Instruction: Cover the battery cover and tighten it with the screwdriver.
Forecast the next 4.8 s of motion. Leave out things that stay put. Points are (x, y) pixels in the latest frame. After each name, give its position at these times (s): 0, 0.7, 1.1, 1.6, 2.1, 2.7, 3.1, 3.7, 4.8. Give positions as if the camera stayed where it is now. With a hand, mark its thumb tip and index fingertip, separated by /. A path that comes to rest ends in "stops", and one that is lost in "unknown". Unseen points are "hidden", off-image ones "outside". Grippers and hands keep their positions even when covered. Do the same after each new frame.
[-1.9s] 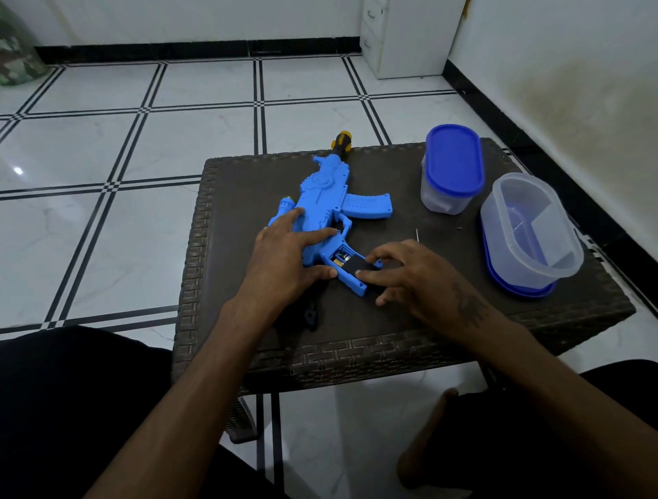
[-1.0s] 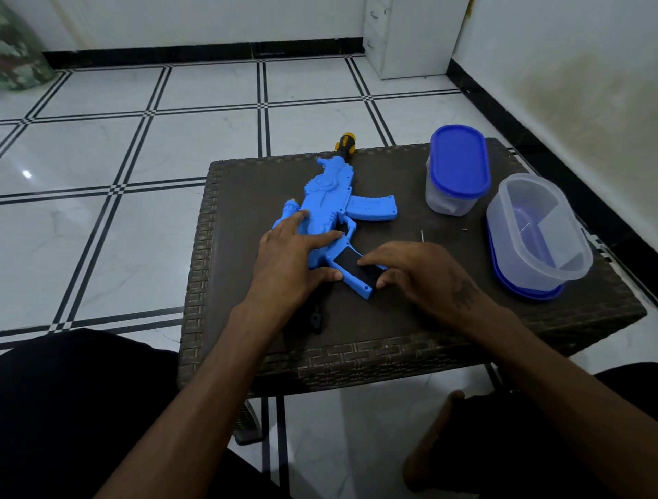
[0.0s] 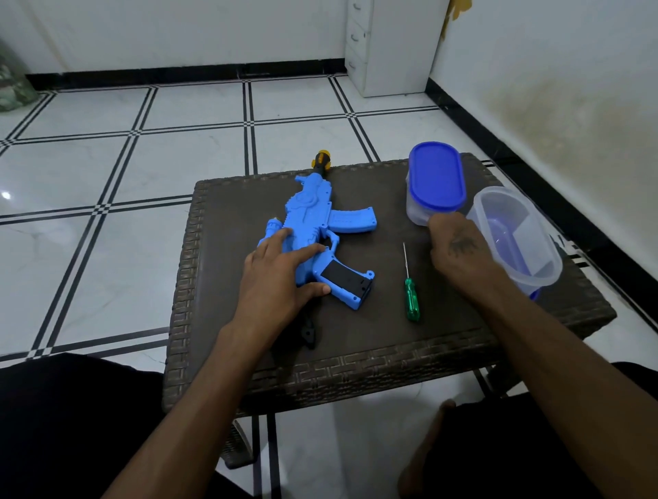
tiny metal screw: hidden hidden (420, 249) hidden hidden (416, 248) (400, 255) (368, 270) (360, 286)
right hand: (435, 244)/(442, 235) (431, 239)/(432, 237) (430, 245)/(422, 237) (420, 238)/(426, 242) (416, 244)/(422, 243) (422, 238)/(423, 241) (417, 242)/(422, 245) (378, 265)/(368, 264) (365, 286)/(361, 276)

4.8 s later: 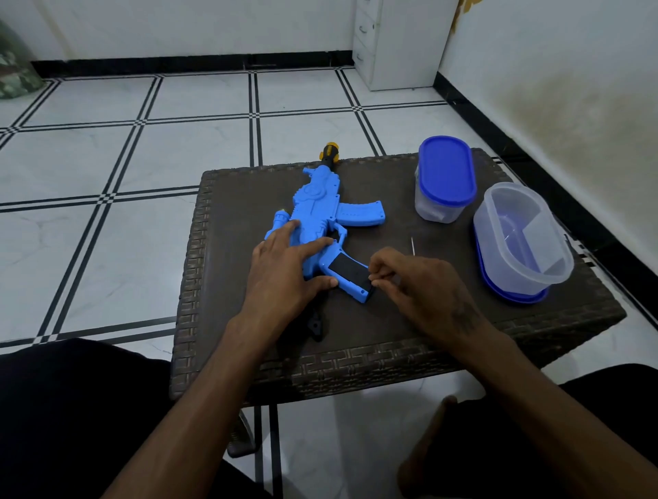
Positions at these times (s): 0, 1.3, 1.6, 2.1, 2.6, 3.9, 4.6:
green-handled screwdriver: (413, 247) (420, 274) (421, 231) (405, 236) (408, 238) (390, 238) (393, 232)
left hand: (337, 279)/(331, 235) (340, 276)/(329, 234) (358, 257)/(332, 239) (362, 264)/(332, 238) stops
right hand: (373, 281)/(370, 270) (418, 282)/(428, 277) (421, 239)/(428, 232) (408, 227)/(410, 216) (402, 229)/(406, 215) (389, 207)/(373, 189) (375, 223)/(371, 202)

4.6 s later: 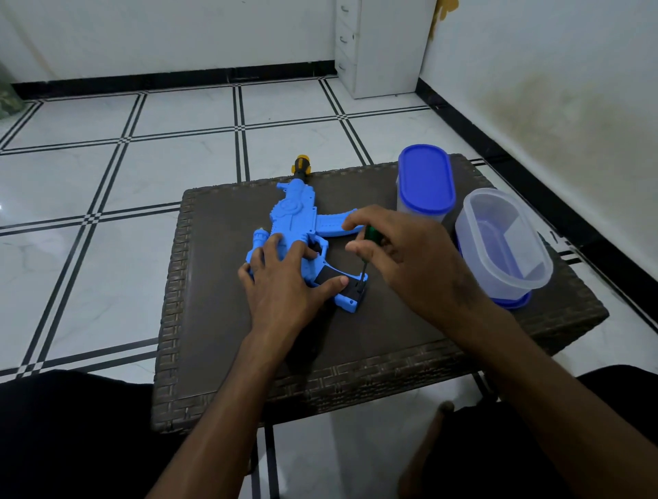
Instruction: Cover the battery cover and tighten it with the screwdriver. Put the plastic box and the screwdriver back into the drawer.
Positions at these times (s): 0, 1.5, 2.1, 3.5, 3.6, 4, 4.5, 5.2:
blue toy gun: (294, 230) (294, 230) (294, 230) (292, 232) (295, 232) (303, 240) (312, 249) (312, 249)
green-handled screwdriver: (368, 247) (366, 251) (368, 252) (368, 255) (387, 235) (415, 265) (438, 290) (438, 290)
left hand: (344, 277)/(314, 255) (344, 277)/(314, 256) (344, 278)/(314, 256) (313, 291)/(314, 254) (308, 290)/(314, 255) (298, 302)/(322, 260) (360, 273)/(362, 242) (476, 235)/(460, 250)
right hand: (351, 238)/(346, 218) (367, 231)/(336, 210) (359, 238)/(344, 220) (373, 238)/(358, 228) (398, 229)/(394, 217) (417, 282)/(414, 273) (438, 262)/(431, 260) (531, 260)/(534, 262)

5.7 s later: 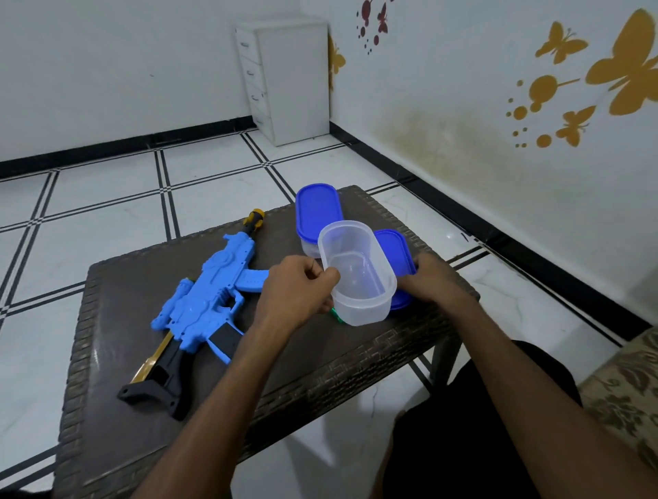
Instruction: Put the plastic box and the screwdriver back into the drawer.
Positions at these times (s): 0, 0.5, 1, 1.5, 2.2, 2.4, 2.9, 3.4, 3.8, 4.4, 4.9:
clear plastic box: (357, 273) (385, 269) (376, 283) (373, 284) (383, 283) (384, 284) (384, 280) (383, 281) (391, 285) (270, 242) (233, 261)
blue oval lid: (396, 263) (409, 246) (379, 242) (376, 245) (382, 255) (383, 257) (383, 255) (383, 257) (392, 259) (265, 213) (227, 236)
left hand: (333, 270)/(329, 288) (374, 268)/(362, 286) (351, 245)/(362, 258) (360, 242)/(358, 244) (356, 249)/(353, 250) (358, 251)/(354, 257) (356, 247)/(355, 255) (384, 280)/(359, 278) (386, 275)/(378, 285) (259, 223)/(253, 230) (225, 247)/(229, 252)
right hand: (389, 280)/(407, 276) (403, 252)/(408, 241) (366, 267)/(379, 229) (367, 277)/(368, 241) (387, 206)/(384, 224) (363, 217)/(372, 232) (362, 213)/(374, 233) (405, 271)/(407, 276) (409, 275)/(407, 283) (349, 202)/(351, 224) (318, 220)/(337, 233)

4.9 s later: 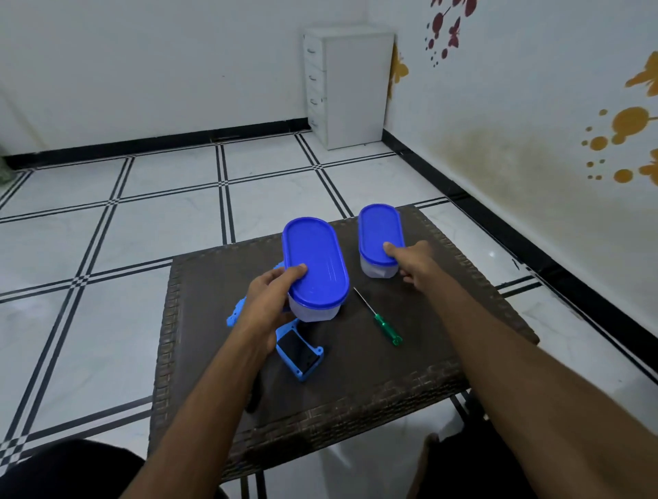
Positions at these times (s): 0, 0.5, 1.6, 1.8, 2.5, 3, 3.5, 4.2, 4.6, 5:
green-handled screwdriver: (379, 320) (379, 320) (413, 259) (456, 242) (444, 247) (441, 231) outside outside outside outside
clear plastic box: (315, 283) (327, 287) (305, 283) (319, 280) (343, 221) (319, 195) outside outside outside outside
blue oval lid: (315, 261) (327, 266) (305, 261) (319, 258) (344, 207) (322, 187) outside outside outside outside
small plastic box with blue lid: (380, 240) (414, 266) (416, 274) (421, 273) (415, 270) (405, 251) outside outside outside outside
left hand: (304, 266)/(304, 269) (316, 271)/(319, 278) (295, 266)/(297, 271) (309, 263)/(312, 268) (334, 209)/(338, 214) (308, 186)/(313, 190) outside outside outside outside
right hand: (382, 243)/(396, 256) (424, 272)/(426, 278) (418, 259)/(414, 262) (436, 236)/(456, 248) (401, 264)/(436, 275) (391, 235)/(417, 259) outside outside outside outside

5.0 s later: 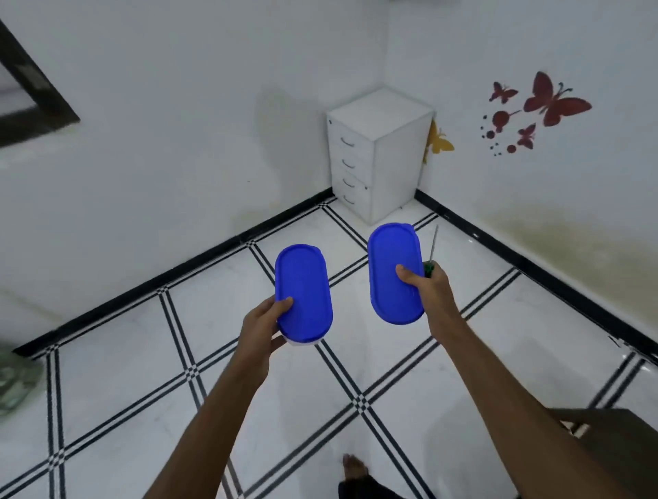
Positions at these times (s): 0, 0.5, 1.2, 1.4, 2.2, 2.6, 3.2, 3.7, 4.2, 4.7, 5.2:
green-handled screwdriver: (430, 264) (339, 165) (331, 127) (336, 134) (336, 145) (315, 156) (304, 146) (337, 130) (347, 149) (348, 154) hidden
clear plastic box: (303, 303) (262, 174) (285, 117) (294, 125) (299, 137) (280, 143) (275, 127) (313, 118) (322, 138) stops
blue oval lid: (303, 292) (263, 171) (286, 118) (295, 126) (300, 139) (281, 144) (276, 129) (315, 119) (324, 139) stops
small plastic box with blue lid: (396, 274) (321, 177) (321, 135) (327, 141) (328, 151) (305, 161) (293, 151) (327, 133) (337, 151) stops
white drawer with metal handle: (350, 142) (350, 142) (350, 142) (350, 142) (345, 140) (329, 149) (319, 139) (321, 144) stops
left hand: (292, 299)/(296, 295) (256, 174)/(259, 176) (281, 117)/(283, 119) (290, 125)/(292, 127) (294, 136)/(296, 139) (275, 141)/(278, 143) (270, 127)/(274, 128) (311, 118)/(313, 122) (319, 140)/(322, 138) (313, 129)/(317, 130) (301, 140)/(304, 141)
right hand: (397, 267)/(411, 276) (319, 172)/(329, 175) (318, 127)/(330, 131) (325, 136)/(337, 135) (326, 148)/(336, 147) (304, 158)/(314, 157) (293, 147)/(303, 147) (330, 130)/(333, 132) (339, 149)/(343, 152) (341, 157)/(348, 157) (330, 143)/(332, 140)

